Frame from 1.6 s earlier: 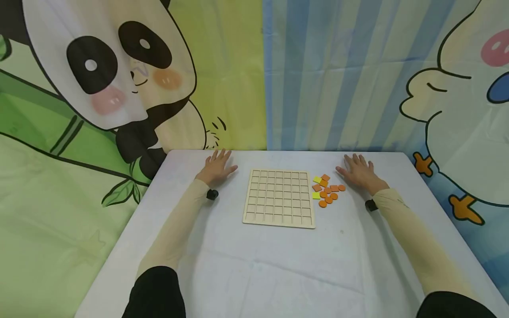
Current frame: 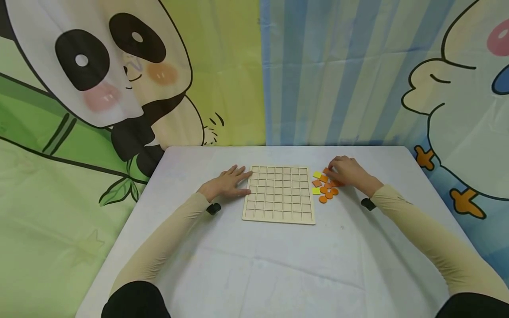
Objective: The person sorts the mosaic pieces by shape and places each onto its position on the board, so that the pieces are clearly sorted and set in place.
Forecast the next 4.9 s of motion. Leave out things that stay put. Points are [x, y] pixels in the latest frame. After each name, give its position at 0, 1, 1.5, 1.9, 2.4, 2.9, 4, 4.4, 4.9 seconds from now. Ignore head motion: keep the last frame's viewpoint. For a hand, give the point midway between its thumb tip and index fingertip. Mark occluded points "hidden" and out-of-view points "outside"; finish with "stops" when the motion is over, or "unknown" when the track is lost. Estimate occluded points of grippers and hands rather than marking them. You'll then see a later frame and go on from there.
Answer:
salmon-orange square tile: [326, 171] [327, 171] [327, 170] [322, 172] [316, 175] [310, 178] [304, 183] stops
right hand: [327, 173] [328, 173] [327, 172] [323, 173] [316, 177] [310, 180] [305, 186] stops

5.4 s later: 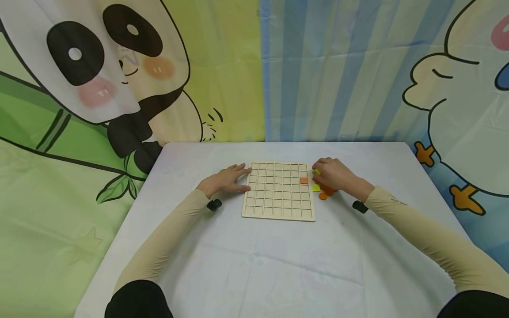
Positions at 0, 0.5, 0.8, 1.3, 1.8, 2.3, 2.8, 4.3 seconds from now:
yellow square tile: [317, 172] [317, 170] [316, 170] [315, 171] [308, 177] [305, 179] [301, 178] [295, 180]
right hand: [312, 174] [319, 172] [317, 171] [314, 172] [308, 180] [305, 181] [301, 182] [294, 182]

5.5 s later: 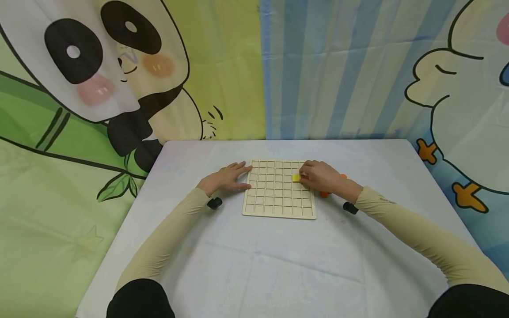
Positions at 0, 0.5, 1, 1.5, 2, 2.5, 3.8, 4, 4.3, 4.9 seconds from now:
bright orange square tile: hidden hidden [321, 174] [324, 173] [324, 172] [322, 171] [309, 171] [307, 173] [303, 173] [295, 175]
right hand: [298, 179] [309, 178] [317, 176] [325, 175] [324, 174] [321, 172] [307, 174] [304, 175] [300, 175] [293, 177]

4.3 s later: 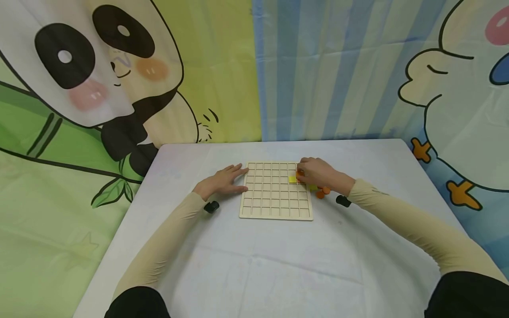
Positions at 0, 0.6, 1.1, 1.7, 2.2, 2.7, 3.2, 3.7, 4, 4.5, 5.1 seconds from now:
bright orange square tile: [299, 174] [291, 177] [287, 177] [284, 178] stops
right hand: [297, 176] [289, 179] [284, 179] [281, 182] [281, 181] [282, 180] [289, 179] [295, 179] [299, 179] [307, 178] [313, 175]

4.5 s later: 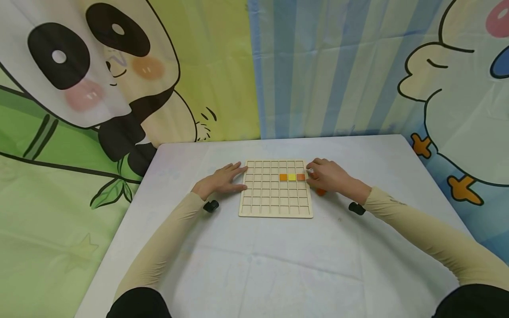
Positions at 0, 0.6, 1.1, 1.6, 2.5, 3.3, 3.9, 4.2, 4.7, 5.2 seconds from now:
salmon-orange square tile: hidden [313, 175] [315, 173] [314, 173] [312, 171] [306, 172] [300, 171] [297, 171] [292, 172] [288, 173]
right hand: [306, 176] [312, 173] [315, 175] [314, 174] [311, 172] [305, 173] [298, 172] [295, 174] [291, 173] [286, 174]

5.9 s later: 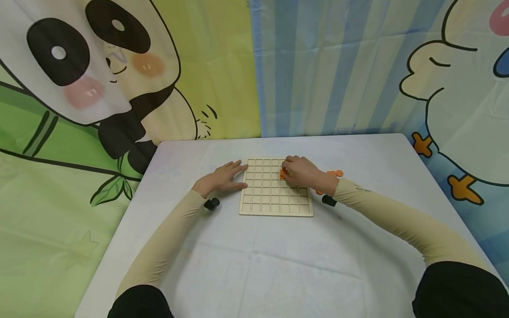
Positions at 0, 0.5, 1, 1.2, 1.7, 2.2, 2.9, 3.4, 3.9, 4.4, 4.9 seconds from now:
right hand: [282, 173] [277, 174] [273, 176] [272, 176] [273, 177] [273, 176] [281, 177] [289, 176] [296, 178] [307, 176] [314, 180]

